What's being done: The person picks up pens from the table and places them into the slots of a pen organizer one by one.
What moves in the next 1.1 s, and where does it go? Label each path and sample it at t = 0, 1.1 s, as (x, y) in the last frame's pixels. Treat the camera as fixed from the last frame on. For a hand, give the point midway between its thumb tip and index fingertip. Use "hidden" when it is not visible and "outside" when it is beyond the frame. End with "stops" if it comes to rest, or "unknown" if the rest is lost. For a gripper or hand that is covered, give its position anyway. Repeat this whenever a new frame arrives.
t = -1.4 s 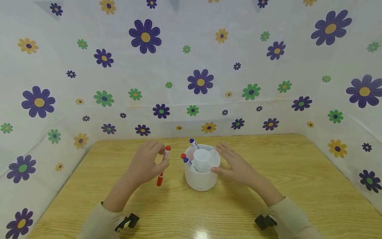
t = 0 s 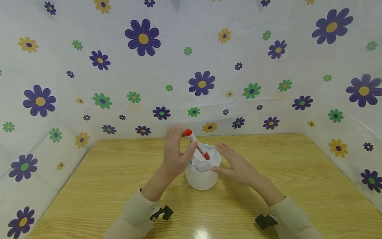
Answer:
red-capped white marker: (198, 145) (208, 162)
left hand: (195, 137) (205, 161)

